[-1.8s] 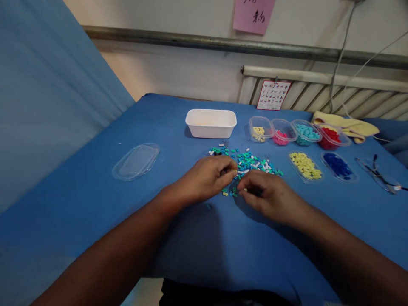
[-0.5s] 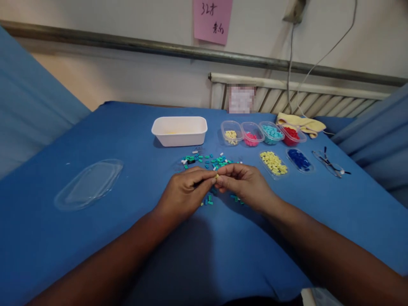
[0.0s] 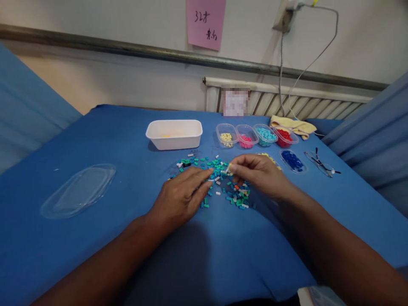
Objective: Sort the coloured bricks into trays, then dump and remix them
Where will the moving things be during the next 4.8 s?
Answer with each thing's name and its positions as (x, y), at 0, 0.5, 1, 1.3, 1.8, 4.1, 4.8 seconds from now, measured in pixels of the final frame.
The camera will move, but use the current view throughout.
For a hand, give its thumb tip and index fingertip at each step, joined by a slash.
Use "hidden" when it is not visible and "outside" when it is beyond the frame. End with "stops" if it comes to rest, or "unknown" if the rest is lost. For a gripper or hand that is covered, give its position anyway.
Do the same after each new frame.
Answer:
left hand: (209, 184)/(216, 173) (184, 159)/(187, 158) (182, 159)/(185, 159) (183, 160)/(185, 159) (184, 176)/(189, 176) (194, 213)/(197, 221) (193, 207)/(196, 210)
right hand: (229, 167)/(231, 171) (274, 154)/(273, 155) (275, 158)/(270, 158) (277, 160)/(272, 158) (276, 165)/(272, 161) (255, 216)/(260, 218) (244, 207)/(237, 207)

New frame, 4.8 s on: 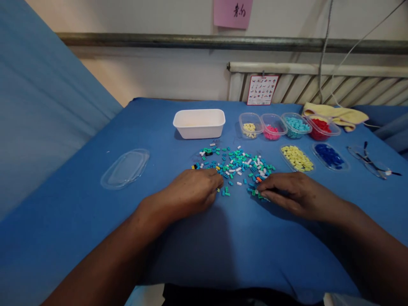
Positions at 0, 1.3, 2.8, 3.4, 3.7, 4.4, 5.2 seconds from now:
small pale yellow brick: hidden (249, 191) (311, 157) hidden hidden hidden hidden
left hand: (213, 191)/(216, 194) (253, 196)/(250, 190) (243, 182)/(244, 183) (240, 182)/(243, 185) (241, 183)/(244, 186) (203, 146)/(204, 145) (193, 170)/(196, 170)
right hand: (265, 197)/(257, 195) (254, 197)/(251, 196) (309, 158)/(312, 159) (310, 155)/(306, 154) (302, 151)/(297, 149) (305, 155)/(300, 151) (315, 153)/(312, 145)

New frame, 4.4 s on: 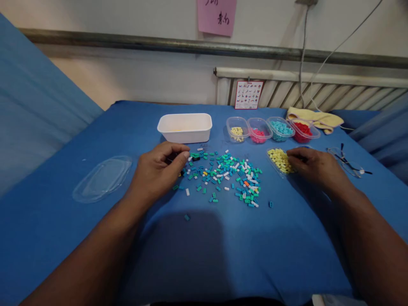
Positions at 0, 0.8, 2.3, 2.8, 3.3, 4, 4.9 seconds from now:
small golden yellow brick: hidden hidden hidden (238, 186) (234, 184) (294, 149) (266, 160)
left hand: (189, 154)/(190, 152) (180, 178)/(184, 178) (209, 179)/(207, 181) (240, 189)/(236, 191) (238, 191)/(237, 176) (238, 190)/(238, 175) (198, 160)/(198, 150)
right hand: (290, 159)/(286, 154) (299, 156)/(296, 149) unknown

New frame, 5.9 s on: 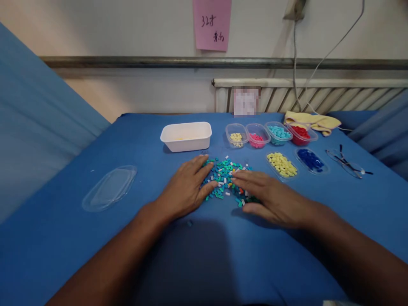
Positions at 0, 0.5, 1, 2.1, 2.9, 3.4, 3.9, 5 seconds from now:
clear plastic lid: (110, 187) (110, 187) (110, 187) (110, 187) (110, 187) (120, 182) (83, 195) (121, 191)
left hand: (216, 185)/(213, 167) (198, 223)/(197, 218) (210, 235)/(209, 239) (213, 179)/(202, 161) (223, 176)/(218, 162) (141, 182)/(128, 168) (91, 199)/(91, 187) (132, 201)/(131, 186)
right hand: (242, 213)/(233, 184) (251, 203)/(256, 206) (245, 224)/(239, 222) (233, 198)/(234, 169) (232, 186)/(235, 165) (242, 182)/(237, 169) (247, 184)/(242, 173) (214, 172)/(216, 157)

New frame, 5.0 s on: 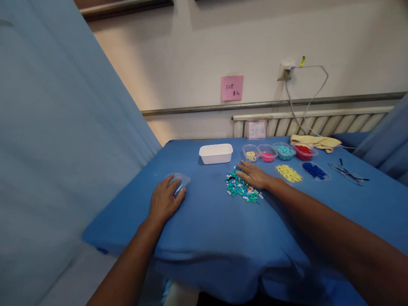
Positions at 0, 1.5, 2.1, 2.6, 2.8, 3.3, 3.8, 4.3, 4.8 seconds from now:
clear plastic lid: (178, 183) (183, 184) (183, 184) (181, 183) (190, 181) (247, 179) (264, 174) (271, 175) (266, 172)
clear lid of dark blue bricks: (315, 171) (315, 171) (315, 171) (315, 171) (315, 171) (315, 171) (312, 164) (317, 163) (322, 165)
pile of mixed green, teal and white bricks: (242, 187) (232, 187) (227, 185) (220, 178) (224, 182) (237, 167) stops
left hand: (184, 189)/(181, 181) (188, 192)/(186, 183) (188, 191)/(186, 183) (186, 191)/(183, 182) (194, 189)/(193, 177) (244, 190)/(249, 179) (256, 181)/(273, 179) (267, 183)/(273, 177) (269, 184)/(268, 178)
right hand: (235, 174)/(237, 166) (223, 177)/(228, 167) (229, 192)/(233, 177) (205, 195)/(211, 177) (219, 185)/(217, 174) (275, 169)/(271, 163) (309, 169)/(320, 165) (315, 167)/(325, 167) (283, 174)/(289, 164)

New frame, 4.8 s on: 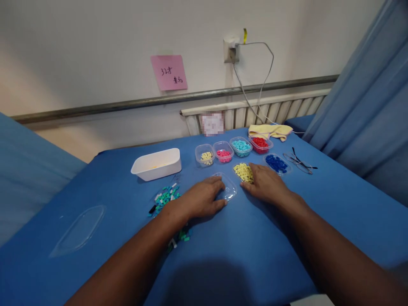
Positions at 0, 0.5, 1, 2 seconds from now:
clear plastic lid: (222, 187) (240, 177) (241, 181) (241, 181)
clear lid of yellow bricks: (245, 173) (258, 168) (261, 173) (261, 173)
pile of mixed green, teal and white bricks: (168, 207) (168, 207) (167, 232) (154, 221)
left hand: (227, 203)/(226, 193) (241, 193)/(243, 185) (176, 191)/(182, 184) (213, 227)/(205, 198)
right hand: (243, 182)/(248, 167) (254, 175)/(262, 168) (232, 194)/(228, 185) (211, 217)/(203, 210)

